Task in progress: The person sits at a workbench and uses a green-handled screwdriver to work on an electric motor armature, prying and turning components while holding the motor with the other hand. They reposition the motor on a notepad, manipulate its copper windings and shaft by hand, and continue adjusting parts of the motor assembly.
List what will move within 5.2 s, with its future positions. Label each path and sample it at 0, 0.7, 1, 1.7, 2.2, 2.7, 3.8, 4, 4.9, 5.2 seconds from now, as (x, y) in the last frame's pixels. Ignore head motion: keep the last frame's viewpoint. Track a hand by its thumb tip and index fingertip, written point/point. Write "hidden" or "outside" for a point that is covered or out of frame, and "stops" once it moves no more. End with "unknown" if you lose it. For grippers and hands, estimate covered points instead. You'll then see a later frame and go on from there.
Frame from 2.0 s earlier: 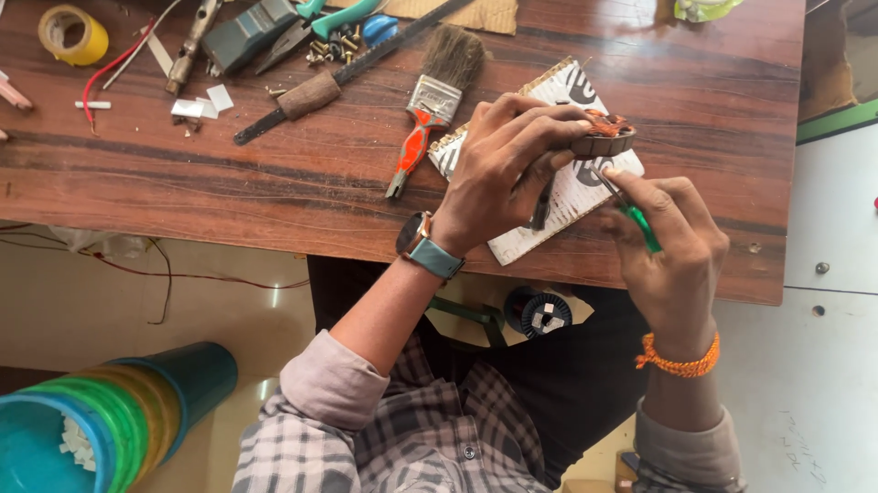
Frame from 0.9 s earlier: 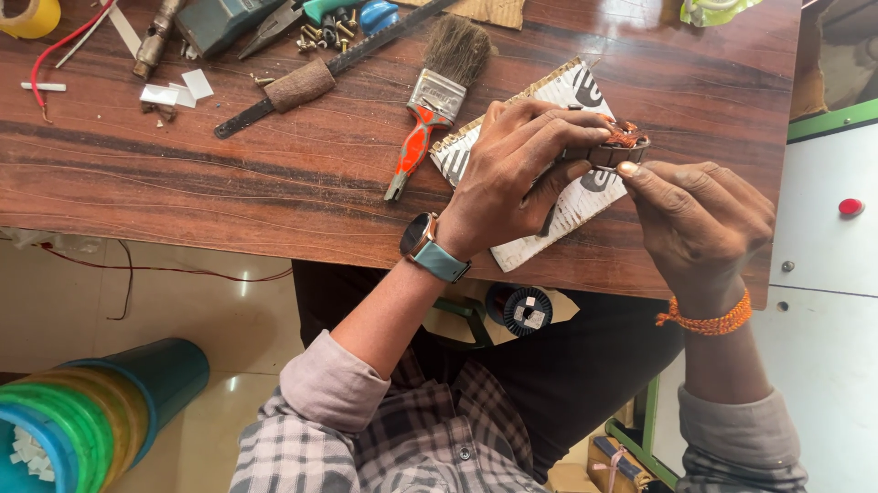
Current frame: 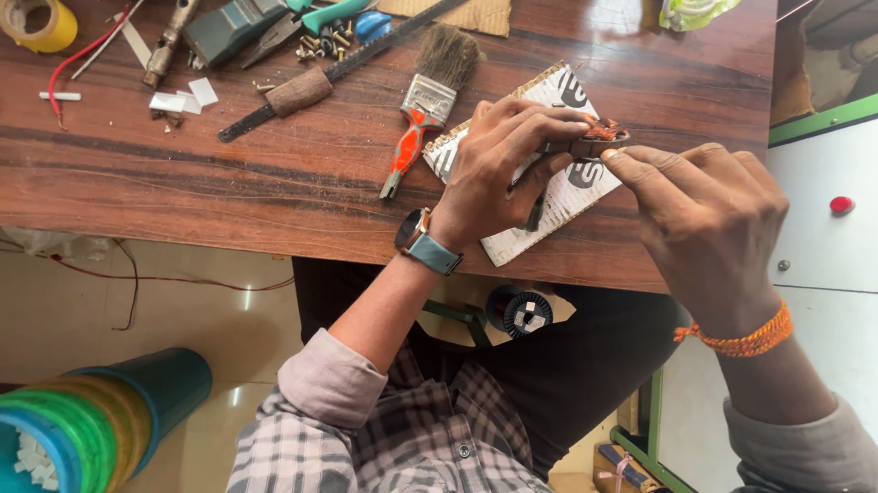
green-handled screwdriver: (595, 159) hidden hidden hidden (734, 154) (674, 189) (722, 208) (718, 198) (687, 129) (683, 129)
left hand: (569, 161)/(581, 131) (571, 162)/(578, 133) (569, 159)/(578, 129) (560, 155)/(570, 128) (556, 170)/(576, 129) (579, 169)/(582, 119) (579, 181)/(577, 138) (584, 182)/(589, 119) (577, 175)/(600, 124) (584, 177)/(600, 126)
right hand: (634, 174)/(611, 158) (615, 163)/(608, 157) (623, 167)/(605, 151) (624, 161)/(602, 147) (701, 140)/(693, 124) (659, 170)/(658, 162) (760, 227)/(761, 213) (747, 209)/(776, 192) (706, 130)/(764, 92) (704, 120)/(755, 95)

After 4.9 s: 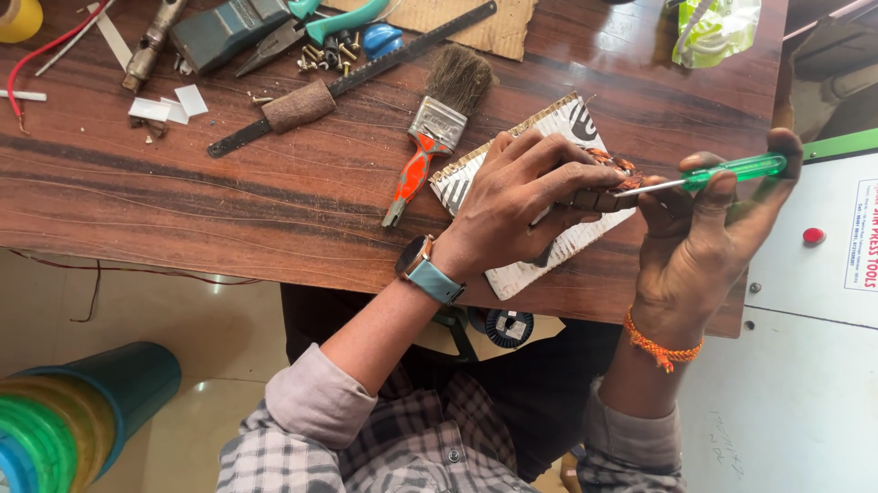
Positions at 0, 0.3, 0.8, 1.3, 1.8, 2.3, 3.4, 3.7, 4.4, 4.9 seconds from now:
green-handled screwdriver: (701, 179) (697, 179) (704, 183) (728, 186) (737, 216) (715, 198) (778, 208) (690, 212) (666, 227) (701, 249)
left hand: (588, 216)/(620, 173) (596, 220)/(619, 174) (598, 217)/(616, 174) (595, 214)/(616, 175) (594, 215)/(617, 174) (593, 215)/(619, 175) (593, 215)/(619, 174) (594, 237)/(611, 182) (571, 222)/(607, 175) (599, 222)/(628, 174)
right hand: (723, 186)/(778, 150) (722, 175)/(769, 152) (723, 175)/(785, 158) (722, 191)/(832, 171) (742, 214)/(877, 203) (728, 210)/(809, 174) (808, 220)/(853, 190) (701, 196)/(743, 182) (658, 259)/(664, 256) (712, 261)/(732, 257)

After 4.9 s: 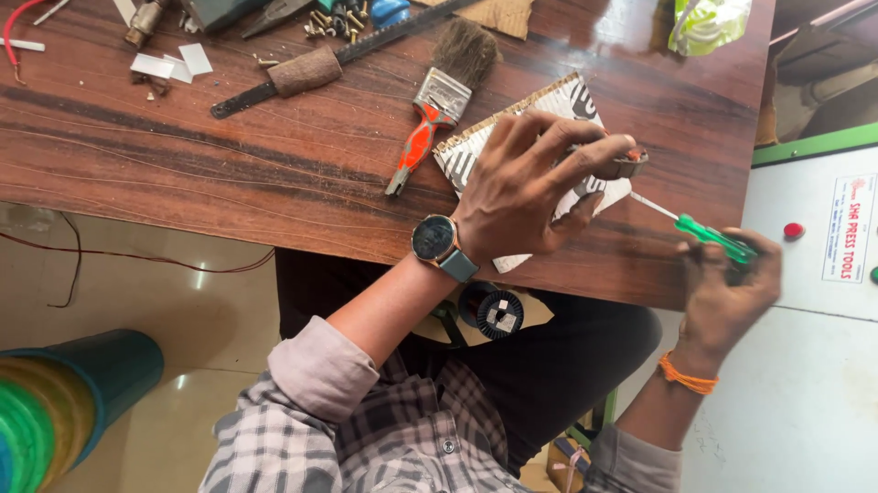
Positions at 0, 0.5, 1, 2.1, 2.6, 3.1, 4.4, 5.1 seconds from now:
green-handled screwdriver: (693, 227) (762, 269) (690, 230) (657, 246) (771, 237) (714, 190) (724, 156) (695, 235)
left hand: (599, 193)/(630, 140) (607, 194)/(610, 144) (604, 184)/(616, 139) (599, 190)/(620, 140) (602, 192)/(622, 123) (597, 196)/(616, 119) (591, 188)/(625, 138) (589, 184)/(623, 140)
right hand: (704, 239)/(722, 236) (777, 282)/(805, 250) (678, 227)/(736, 225) (648, 245)/(677, 237) (773, 245)/(809, 229) (692, 185)/(738, 174) (701, 154)/(709, 122) (682, 232)/(701, 208)

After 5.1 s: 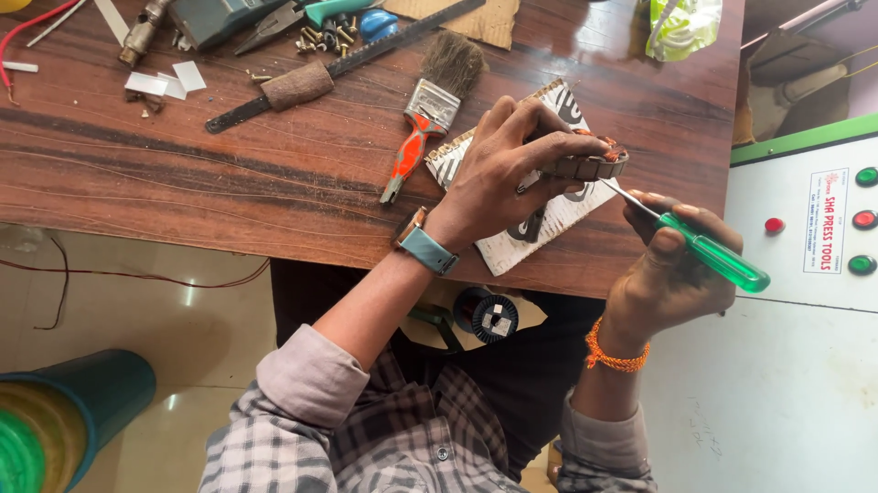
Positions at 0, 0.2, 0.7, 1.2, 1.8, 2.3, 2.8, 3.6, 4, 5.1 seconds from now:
green-handled screwdriver: (679, 231) (665, 233) (630, 237) (627, 236) (657, 230) (714, 240) (629, 210) stops
left hand: (577, 187)/(607, 144) (579, 190)/(607, 145) (578, 190)/(604, 144) (581, 192)/(602, 147) (587, 204)/(601, 147) (581, 196)/(597, 142) (585, 195)/(604, 139) (587, 186)/(611, 144) (568, 189)/(600, 142) (560, 181)/(582, 137)
right hand: (667, 229)/(683, 206) (653, 231)/(673, 207) (609, 229)/(627, 203) (603, 223)/(619, 205) (638, 219)/(652, 198) (707, 231)/(709, 221) (648, 220)/(646, 210) (592, 200)/(601, 188) (578, 198)/(583, 178) (481, 365)/(450, 364)

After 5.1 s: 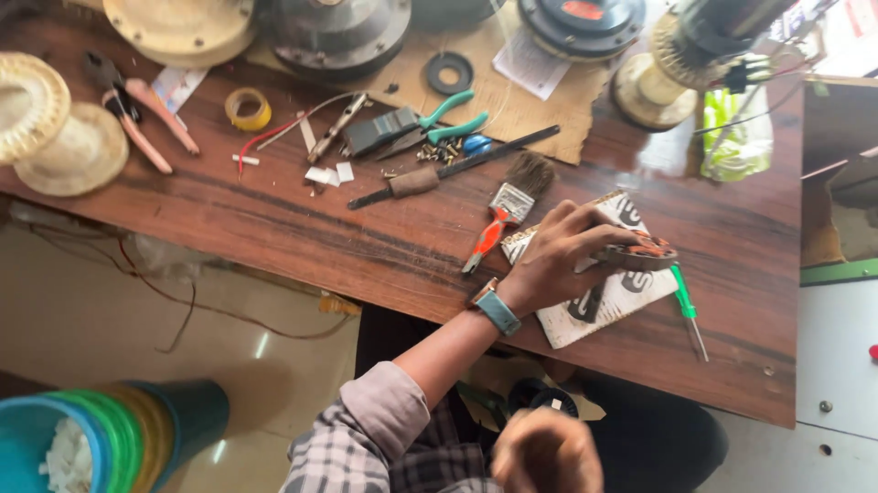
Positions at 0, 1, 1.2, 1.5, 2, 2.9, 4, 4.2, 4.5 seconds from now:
left hand: (617, 271)/(636, 236) (620, 260)/(619, 232) stops
right hand: (535, 423)/(506, 421) outside/(592, 483) (600, 459)/(562, 430) (712, 427)/(676, 409) (760, 369)/(764, 346) (767, 286)/(774, 270) (642, 332)/(639, 331) stops

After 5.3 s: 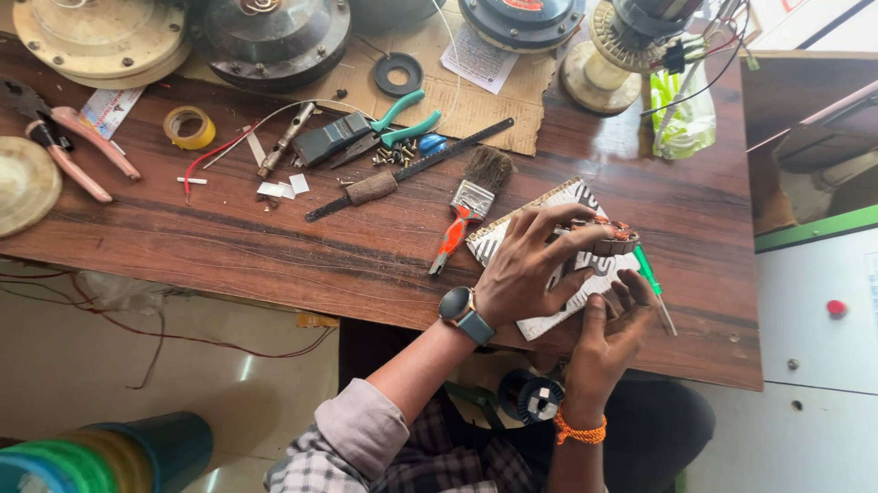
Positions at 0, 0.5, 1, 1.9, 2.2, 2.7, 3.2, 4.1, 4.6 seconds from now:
copper-wound motor armature with shaft: (597, 240) (597, 237) (615, 235) (600, 232) (603, 233) (593, 231) (607, 240) (611, 244) (575, 224)
left hand: (590, 276)/(606, 230) (577, 260)/(621, 214) (587, 242)/(632, 188) (548, 247)/(583, 194) (578, 247)/(608, 210) (573, 244)/(603, 209) (586, 251)/(626, 226) (569, 257)/(578, 247) (534, 233)/(560, 206)
right hand: (593, 298)/(628, 271) (590, 295)/(623, 272) (584, 293)/(623, 268) (579, 291)/(610, 266) (581, 292)/(603, 269) (590, 295)/(601, 276) (613, 304)/(632, 281) (585, 290)/(572, 283) (600, 297)/(577, 291)

